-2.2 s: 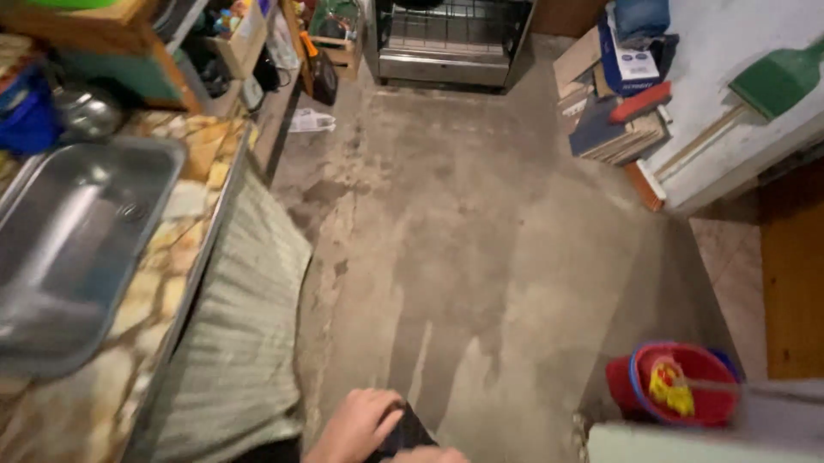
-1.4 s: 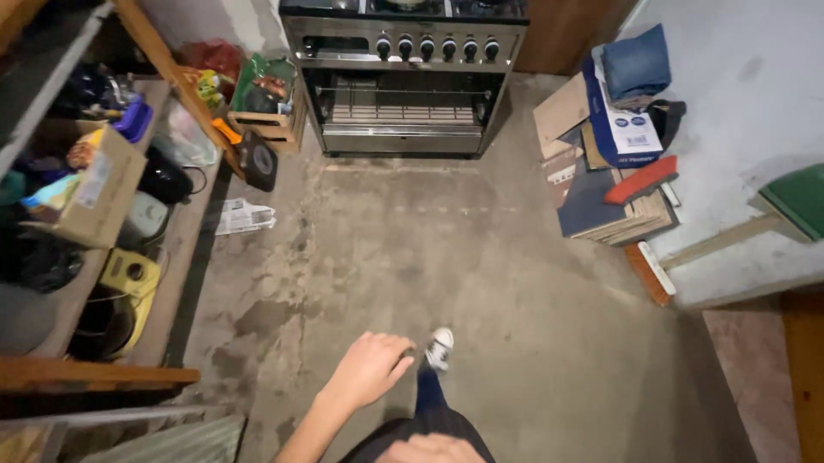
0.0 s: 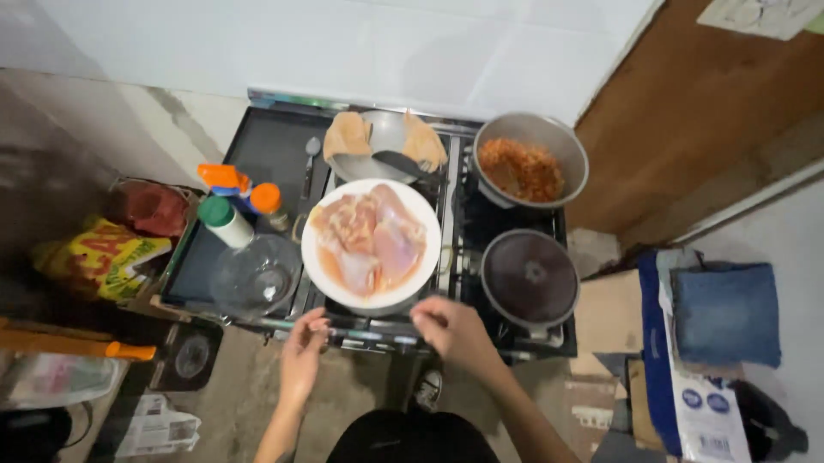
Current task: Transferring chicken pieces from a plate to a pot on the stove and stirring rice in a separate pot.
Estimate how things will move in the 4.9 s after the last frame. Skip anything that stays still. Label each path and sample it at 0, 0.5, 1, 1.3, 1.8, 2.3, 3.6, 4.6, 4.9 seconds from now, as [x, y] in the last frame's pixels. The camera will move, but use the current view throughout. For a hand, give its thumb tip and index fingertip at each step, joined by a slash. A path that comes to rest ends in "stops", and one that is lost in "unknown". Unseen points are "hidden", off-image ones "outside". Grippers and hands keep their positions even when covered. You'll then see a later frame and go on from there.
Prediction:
white plate: [371, 243] [377, 221] [372, 226] [373, 228] [370, 229] [368, 220] [433, 156] [478, 93] [473, 88]
small chicken drumstick: [389, 206] [389, 206] [390, 202] [393, 207] [394, 200] [396, 212] [447, 160] [530, 156] hidden
left hand: [324, 325]/[323, 310] [322, 279]/[315, 278] [321, 290]/[313, 288] [323, 295]/[317, 293] [317, 295]/[311, 294] [316, 285]/[311, 279] [387, 244]/[372, 209] [431, 183]/[413, 152] [424, 180]/[406, 148]
right hand: [418, 318]/[416, 318] [410, 215]/[416, 211] [395, 219]/[413, 216] [407, 220]/[420, 216] [414, 204]/[418, 204] [413, 220]/[419, 216] [476, 168]/[476, 165] [542, 164]/[544, 175] [512, 193]/[522, 199]

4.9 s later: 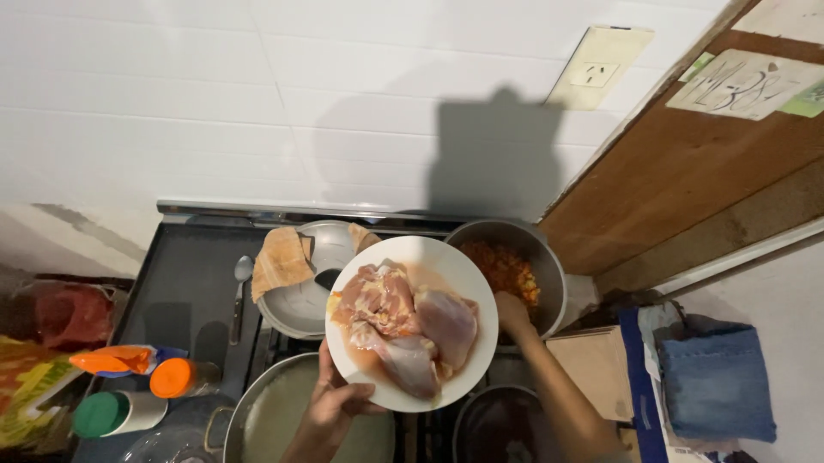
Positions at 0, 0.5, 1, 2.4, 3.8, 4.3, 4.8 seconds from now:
white plate: [412, 323] [430, 322] [441, 318] [392, 317] [431, 299] [403, 302] [419, 302]
smooth pink chicken thigh: [447, 324] [456, 318] [458, 310] [471, 256] hidden [474, 255] hidden
large pale chicken drumstick: [407, 360] [407, 360] [407, 360] [407, 360] [490, 260] [500, 254] [518, 265]
left hand: [366, 387]/[344, 324] [385, 384]/[362, 323] [399, 377]/[373, 317] [352, 383]/[322, 322] [396, 361]/[365, 308] [369, 371]/[337, 318] [385, 368]/[353, 318]
right hand: [481, 306]/[493, 308] [462, 336]/[465, 286] [462, 340]/[472, 297] [467, 251]/[480, 253] [483, 294]/[495, 260] [511, 262]/[519, 257] [426, 247]/[435, 237]

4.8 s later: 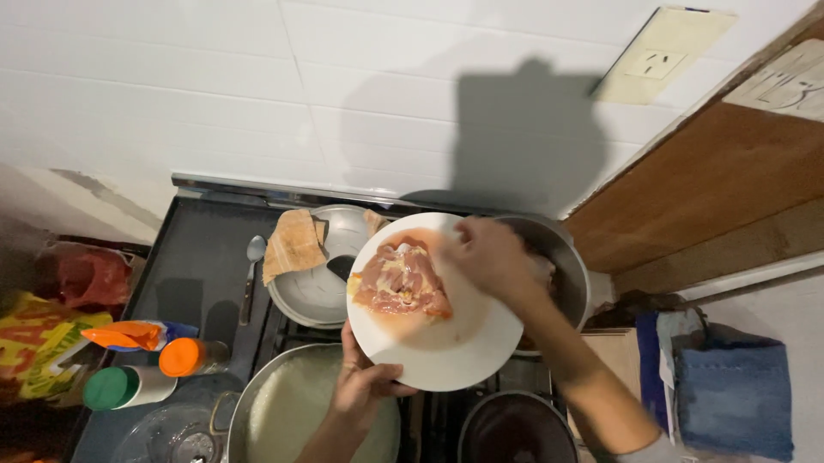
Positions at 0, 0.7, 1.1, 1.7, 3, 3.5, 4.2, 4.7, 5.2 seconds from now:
white plate: [435, 302] [458, 307] [469, 305] [439, 296] [438, 289] [442, 292] [405, 286] [398, 290] [370, 341]
fat-marbled chicken thigh: [402, 280] [414, 296] [473, 274] [559, 256] [524, 311] stops
small chicken scrap: hidden hidden [460, 327] [460, 327] [437, 313] [451, 314] hidden hidden hidden
left hand: [395, 370]/[364, 313] [416, 373]/[386, 311] [425, 370]/[396, 308] [399, 364]/[370, 302] [398, 358]/[368, 299] [401, 360]/[373, 303] [371, 357]/[336, 299] [361, 368]/[325, 311] [324, 437]/[287, 374]
right hand: [447, 246]/[457, 235] [427, 301]/[426, 265] [478, 281]/[474, 247] [566, 254]/[569, 226] [445, 311]/[428, 291] [447, 316]/[448, 313] [532, 268]/[529, 262] [504, 253]/[509, 247] [443, 290]/[436, 295]

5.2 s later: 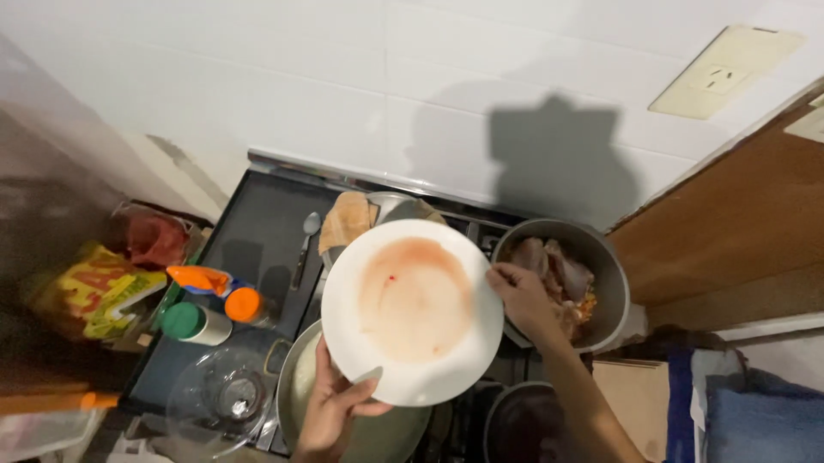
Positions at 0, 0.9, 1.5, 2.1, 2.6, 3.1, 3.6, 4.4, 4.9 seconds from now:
white plate: [412, 313] [352, 400] [359, 395] [348, 370] stops
black spatula: [399, 253] [399, 253] [399, 253] [407, 268] [398, 253] [539, 238] [584, 251] [567, 235] [544, 223]
left hand: [371, 381]/[341, 323] outside/[276, 422] outside/[293, 411] [286, 441]/[237, 408] [298, 266]/[315, 236] [316, 238]/[345, 211] [317, 244]/[356, 204] [427, 347]/[454, 323] [442, 385]/[464, 362]
right hand: [489, 270]/[480, 277] [414, 350]/[414, 339] [422, 347]/[425, 337] [417, 269]/[423, 271] [417, 287]/[423, 246] [560, 258]/[557, 239] [597, 262]/[593, 251] [562, 240]/[566, 244] [536, 247]/[538, 245]

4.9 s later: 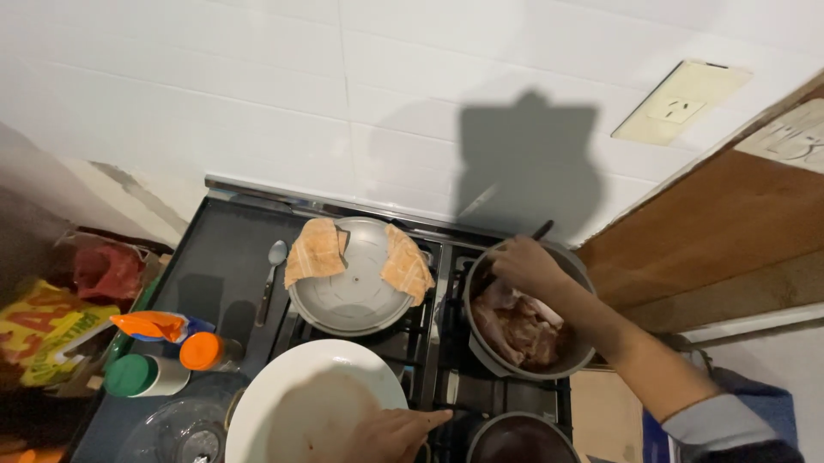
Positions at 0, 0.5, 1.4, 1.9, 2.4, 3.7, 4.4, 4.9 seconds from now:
black spatula: [518, 252] [572, 273] [557, 295] [550, 290] [527, 304] [519, 301] [507, 302] [503, 296]
left hand: [420, 437]/[443, 411] [423, 452]/[452, 430] outside/[450, 437] [422, 452]/[440, 430] [417, 449]/[441, 427] [428, 456]/[450, 438] [424, 449]/[446, 430] outside/[448, 456]
right hand: [511, 275]/[513, 274] [582, 272]/[584, 273] [568, 304]/[579, 303] [557, 306]/[566, 308] [538, 311]/[550, 302] [532, 301]/[538, 302] [503, 302]/[516, 279] [514, 299]/[520, 290]

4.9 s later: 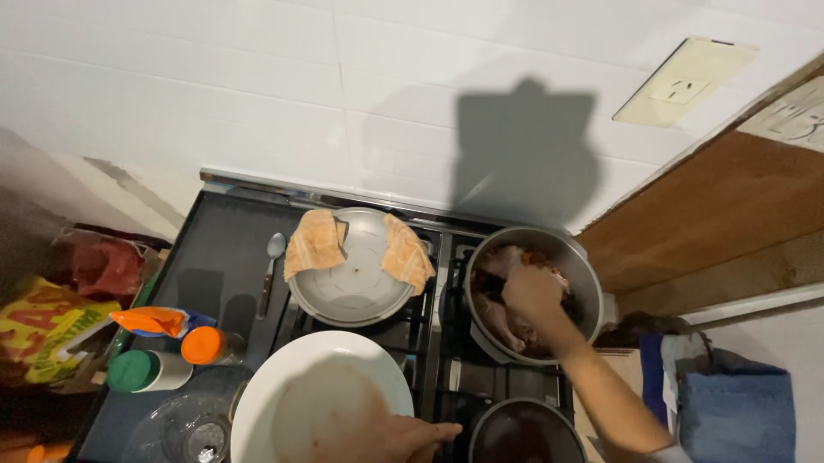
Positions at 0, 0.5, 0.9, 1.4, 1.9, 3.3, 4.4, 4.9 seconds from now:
black spatula: [502, 284] [520, 240] [580, 280] [576, 287] [566, 328] [548, 309] [517, 287] [517, 315]
left hand: [436, 454]/[451, 443] [425, 435]/[444, 416] [429, 440]/[448, 422] [432, 447]/[454, 429] [430, 447]/[452, 427] [430, 453]/[453, 431] [425, 432]/[443, 413] [429, 441]/[449, 416]
right hand: [513, 286]/[519, 277] [515, 252]/[517, 245] [592, 274]/[595, 277] [589, 297]/[593, 295] [581, 330]/[588, 342] [569, 308]/[572, 312] [522, 280]/[535, 285] [522, 307]/[523, 309]

